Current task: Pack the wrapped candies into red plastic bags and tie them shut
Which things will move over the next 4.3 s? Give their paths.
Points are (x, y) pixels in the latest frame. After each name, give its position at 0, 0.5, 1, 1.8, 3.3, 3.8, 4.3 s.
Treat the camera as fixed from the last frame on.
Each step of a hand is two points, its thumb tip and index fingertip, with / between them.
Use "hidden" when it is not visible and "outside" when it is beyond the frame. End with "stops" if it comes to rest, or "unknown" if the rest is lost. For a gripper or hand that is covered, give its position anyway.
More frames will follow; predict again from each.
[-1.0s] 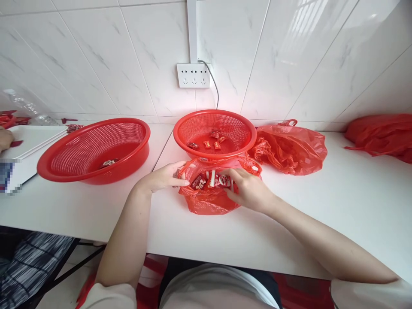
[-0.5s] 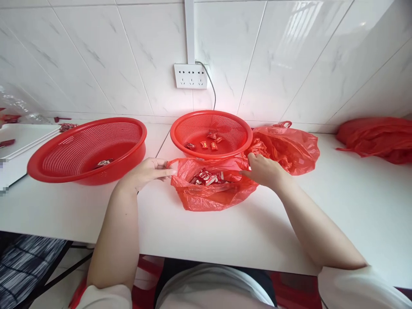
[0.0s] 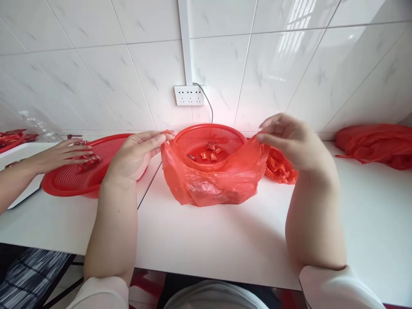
red plastic bag: (212, 180) (207, 198) (206, 189) (210, 189) (234, 197) (261, 202) outside
left hand: (166, 137)/(171, 139) (227, 172)/(231, 159) (210, 144)/(218, 154) (213, 155)/(215, 161) (199, 171)/(202, 159) (196, 163)/(198, 159) (195, 164)/(197, 159)
right hand: (260, 140)/(263, 134) (221, 155)/(209, 149) (224, 149)/(223, 140) (213, 144)/(202, 144) (239, 168)/(239, 159) (275, 198)/(263, 194) (367, 172)/(360, 170)

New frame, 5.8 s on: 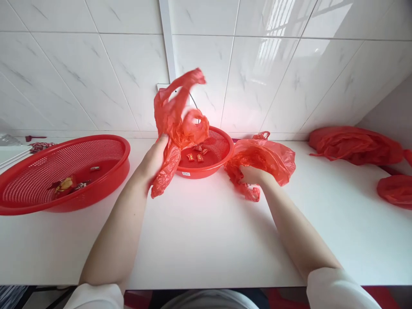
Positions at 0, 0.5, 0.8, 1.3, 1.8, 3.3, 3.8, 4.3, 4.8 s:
red plastic bag: (216, 159) (191, 155) (200, 162) (215, 216) (221, 229) (207, 188) (195, 207) (196, 206) (199, 201)
bundle of red plastic bags: (263, 162) (272, 150) (271, 154) stops
right hand: (243, 180)/(245, 178) (237, 163)/(234, 151) (237, 172)/(229, 158) (266, 161)/(274, 175) (261, 194)/(259, 201) (202, 207)/(204, 210) (211, 207)/(211, 205) (228, 205)/(221, 205) (225, 210)/(208, 188)

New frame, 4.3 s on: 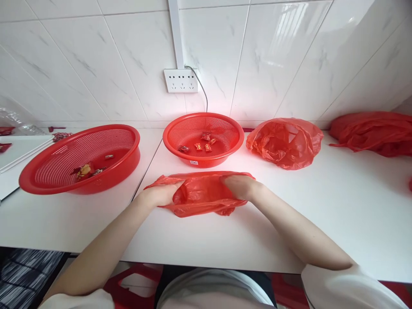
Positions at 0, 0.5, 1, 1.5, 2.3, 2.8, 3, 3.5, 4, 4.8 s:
red plastic colander basket: (203, 139) (203, 139) (203, 139) (203, 139) (196, 132) (199, 121) (197, 123) (194, 122) (206, 122) (198, 119)
dark wrapped candy: (183, 149) (183, 149) (183, 149) (183, 149) (178, 148) (181, 145) (189, 156) (188, 155) (193, 157) (191, 157)
red wrapped candy packet: (205, 136) (205, 136) (205, 136) (205, 136) (200, 125) (200, 150) (200, 152) (198, 151) (204, 154) (203, 161)
small red-gold wrapped candy: (208, 148) (208, 148) (208, 148) (208, 148) (202, 151) (205, 160) (207, 163) (216, 170) (207, 194) (207, 194)
small red-gold wrapped candy: (198, 147) (198, 147) (198, 147) (198, 147) (191, 153) (193, 160) (195, 161) (193, 160) hidden hidden
small red-gold wrapped candy: (212, 141) (212, 141) (212, 141) (212, 141) (210, 133) (210, 154) (209, 153) (208, 154) (206, 160) (203, 170)
left hand: (184, 199)/(189, 186) (196, 201)/(194, 181) unknown
right hand: (235, 193)/(228, 194) (232, 198)/(216, 176) (224, 184)/(220, 181) unknown

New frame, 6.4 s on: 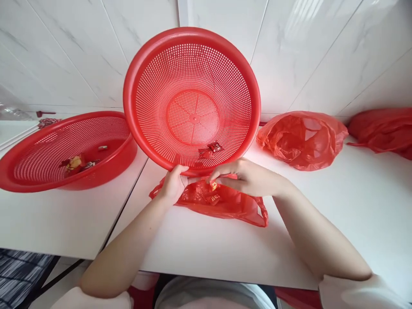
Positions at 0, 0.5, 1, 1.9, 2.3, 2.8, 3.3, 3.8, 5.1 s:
red plastic colander basket: (192, 103) (208, 108) (217, 116) (212, 113) (214, 114) (208, 112) (205, 114) (212, 112) (190, 114)
dark wrapped candy: (215, 148) (218, 152) (216, 161) (214, 162) (211, 164) (212, 169) (207, 193) stops
red wrapped candy packet: (205, 154) (209, 158) (204, 165) (204, 164) (203, 163) (202, 162) (202, 163) (210, 160) (209, 202)
left hand: (190, 166)/(198, 166) (195, 172)/(200, 173) (195, 173)/(201, 173) (194, 171)/(200, 170) (194, 172)/(198, 173) (192, 170)/(197, 172) (194, 170)/(201, 164) (194, 172)/(200, 169) (187, 166)/(193, 167)
right hand: (221, 182)/(208, 185) (218, 164)/(211, 158) (216, 162)/(213, 164) (216, 167)/(214, 160) (216, 154)/(211, 162) (214, 161)/(212, 165) (212, 164)/(205, 162) (214, 157)/(210, 157) (216, 180)/(214, 177)

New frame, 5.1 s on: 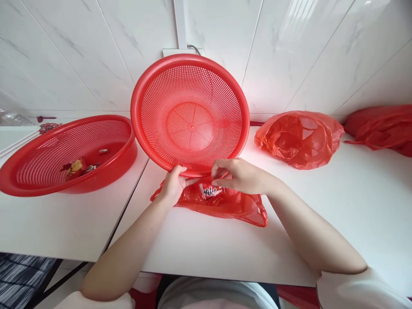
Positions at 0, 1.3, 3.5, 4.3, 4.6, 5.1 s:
red plastic bag: (216, 201) (216, 201) (216, 192) (209, 193) (213, 168) (208, 169)
red plastic colander basket: (190, 116) outside (10, 166) stops
red plastic colander basket: (70, 155) (70, 150) (186, 132) stops
left hand: (188, 167)/(194, 168) (115, 166)/(96, 167) (163, 169)/(162, 168) (139, 160)/(143, 157) (64, 42)/(68, 10) (182, 114)/(185, 93)
right hand: (217, 180)/(215, 177) (325, 102)/(358, 79) (132, 220)/(120, 209) (297, 181)/(291, 177) (353, 70)/(366, 29) (316, 84)/(309, 74)

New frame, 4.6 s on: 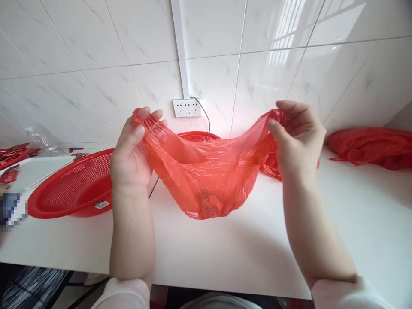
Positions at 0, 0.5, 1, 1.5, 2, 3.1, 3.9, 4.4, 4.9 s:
red plastic bag: (206, 176) (206, 182) (214, 204) (218, 199) (210, 199) (206, 196) (205, 191) (211, 192) (221, 179)
left hand: (148, 128)/(150, 117) (189, 146)/(190, 133) (194, 144)/(195, 142) (197, 145)/(204, 142) (218, 156)/(228, 167) (204, 152)/(213, 163) (209, 152)/(220, 153) (207, 149)/(218, 150) (193, 158)/(186, 170)
right hand: (273, 123)/(272, 107) (263, 127)/(259, 122) (269, 230)/(223, 172) (250, 145)/(252, 163) (222, 165)/(214, 148) (212, 175)/(205, 159) (221, 161)/(215, 158) (229, 157)/(229, 151) (278, 125)/(258, 138)

